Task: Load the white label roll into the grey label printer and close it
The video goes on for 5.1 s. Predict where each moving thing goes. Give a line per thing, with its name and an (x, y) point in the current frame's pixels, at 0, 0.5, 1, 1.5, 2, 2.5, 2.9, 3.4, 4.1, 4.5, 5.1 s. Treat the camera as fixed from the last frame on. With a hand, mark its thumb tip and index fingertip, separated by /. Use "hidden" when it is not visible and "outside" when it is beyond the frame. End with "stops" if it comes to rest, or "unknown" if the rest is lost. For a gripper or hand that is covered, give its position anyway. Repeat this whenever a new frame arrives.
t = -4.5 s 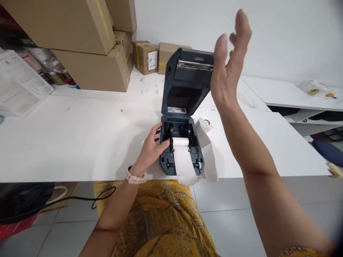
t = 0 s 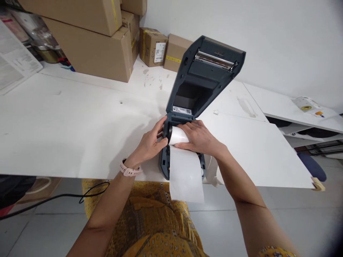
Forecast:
grey label printer's hinged lid: (204, 77) (204, 77) (204, 77) (204, 77) (204, 77) (197, 138) (189, 140) (188, 140) (189, 146) stops
left hand: (168, 139)/(167, 116) (168, 139)/(167, 116) (169, 139)/(167, 117) (169, 139)/(167, 118) (159, 125)/(159, 119) (145, 121)/(148, 117) (228, 172)/(235, 138) (216, 172)/(220, 140) (188, 194)/(183, 199) (151, 175)/(157, 181) (168, 175)/(162, 149)
right hand: (174, 145)/(177, 129) (176, 180)/(172, 150) (169, 192)/(171, 157) (169, 191)/(169, 160) (278, 80)/(247, 68) (267, 156)/(213, 132) (216, 172)/(203, 149) (210, 172)/(203, 150) (210, 167)/(197, 153) (195, 173)/(188, 156) (220, 173)/(210, 148)

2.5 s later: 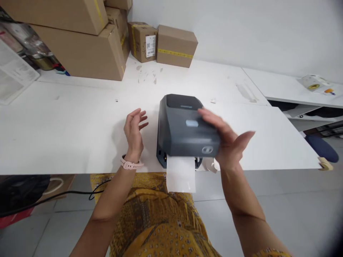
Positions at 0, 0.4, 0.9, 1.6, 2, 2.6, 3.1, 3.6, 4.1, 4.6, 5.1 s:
grey label printer's hinged lid: (188, 126) (181, 128) (181, 130) (182, 134) (182, 134) (182, 134) (192, 111) (189, 69) (190, 63) stops
wide white label roll: (177, 126) (177, 126) (177, 126) (177, 126) (177, 126) (177, 126) (177, 126) (177, 126) (177, 126) (177, 126) (228, 99)
left hand: (138, 115)/(141, 111) (216, 153)/(222, 120) (208, 156)/(210, 125) (184, 180)/(181, 186) (147, 165)/(154, 171) (163, 164)/(155, 140) (144, 122)/(158, 109) (161, 120)/(155, 125) (161, 130)/(157, 126) (161, 131)/(159, 123) (160, 131)/(159, 122)
right hand: (252, 133)/(201, 117) (208, 155)/(193, 135) (203, 157)/(194, 137) (203, 152)/(189, 139) (188, 159)/(181, 145) (214, 158)/(204, 135) (244, 131)/(224, 92) (231, 15)/(208, 14) (185, 114)/(182, 107) (172, 136)/(165, 117) (226, 107)/(234, 74)

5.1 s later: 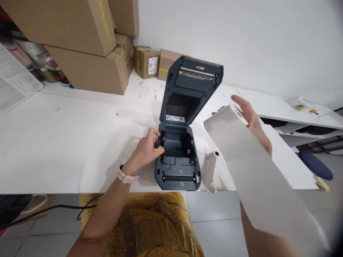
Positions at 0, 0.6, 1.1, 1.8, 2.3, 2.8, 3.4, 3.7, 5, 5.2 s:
wide white label roll: (225, 121) (204, 127) stops
narrow white paper roll: (214, 157) (214, 157) (216, 153) (180, 149) (175, 152) (175, 152) (174, 152) (177, 151) stops
left hand: (160, 148)/(159, 138) (160, 147)/(159, 138) (160, 147)/(159, 138) (161, 148)/(160, 139) (163, 147)/(161, 140) (164, 147)/(162, 140) (164, 145)/(162, 140) (163, 141)/(162, 140) stops
right hand: (224, 129)/(230, 99) (215, 134)/(217, 121) (212, 157)/(210, 152) (176, 155)/(173, 146) (173, 156)/(167, 149) (174, 154)/(166, 148) (178, 150)/(167, 149) (177, 149)/(170, 148) (180, 145)/(172, 151) (180, 145)/(172, 150)

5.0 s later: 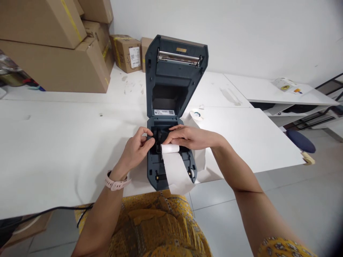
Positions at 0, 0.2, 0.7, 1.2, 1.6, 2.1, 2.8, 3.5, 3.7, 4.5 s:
left hand: (153, 139)/(151, 138) (151, 138)/(151, 138) (149, 138)/(151, 137) (149, 137)/(151, 137) (159, 147)/(160, 143) (174, 201)/(181, 160) (173, 190)/(180, 160) (174, 193)/(180, 161) (172, 190)/(180, 162) (170, 187)/(179, 163)
right hand: (171, 141)/(163, 148) (170, 141)/(163, 148) (170, 142)/(163, 148) (170, 142)/(163, 148) (170, 147)/(162, 148) (172, 145)/(162, 148) (172, 145)/(162, 148) (175, 139)/(169, 132) (175, 143)/(175, 123) (178, 149)/(175, 124)

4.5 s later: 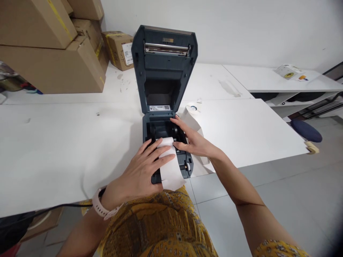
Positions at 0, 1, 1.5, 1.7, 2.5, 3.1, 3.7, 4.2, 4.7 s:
grey label printer's hinged lid: (164, 69) (164, 69) (164, 69) (164, 69) (164, 69) (164, 69) (164, 69) (164, 71) (168, 144)
left hand: (167, 181)/(175, 157) (154, 163)/(156, 153) (154, 143)/(153, 125) (152, 144)/(154, 125) (152, 143)/(155, 124) (153, 143)/(154, 122) (163, 156)/(155, 128) (178, 193)/(181, 172) unknown
right hand: (174, 144)/(169, 119) (167, 167)/(157, 161) (169, 171)/(159, 164) (168, 171)/(158, 165) (169, 172)/(160, 167) (170, 173)/(157, 166) (180, 167)/(170, 164) (205, 33)/(169, 43) (197, 153)/(180, 132)

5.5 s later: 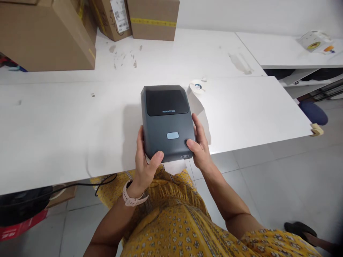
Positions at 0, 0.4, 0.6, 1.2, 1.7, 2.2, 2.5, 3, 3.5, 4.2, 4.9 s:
grey label printer's hinged lid: (168, 123) (169, 126) (169, 126) (169, 126) (172, 112) (165, 46) (163, 37) stops
narrow white paper roll: (166, 126) (166, 126) (166, 126) (166, 126) (166, 126) (166, 126) (166, 126) (166, 125) (165, 126) (217, 110) (214, 112)
left hand: (162, 151)/(144, 127) (176, 180)/(181, 189) (180, 164)/(189, 177) (154, 184)/(166, 189) (118, 127)/(130, 109) (153, 121)/(143, 97) (157, 122)/(144, 97) (156, 122)/(146, 100) (149, 124)/(142, 97) stops
right hand: (186, 142)/(193, 114) (188, 140)/(192, 116) (188, 140)/(190, 116) (176, 149)/(169, 139) (227, 134)/(199, 95) outside outside (164, 120)/(157, 123) (167, 129)/(155, 124) (219, 114)/(216, 104) (198, 99)/(195, 82)

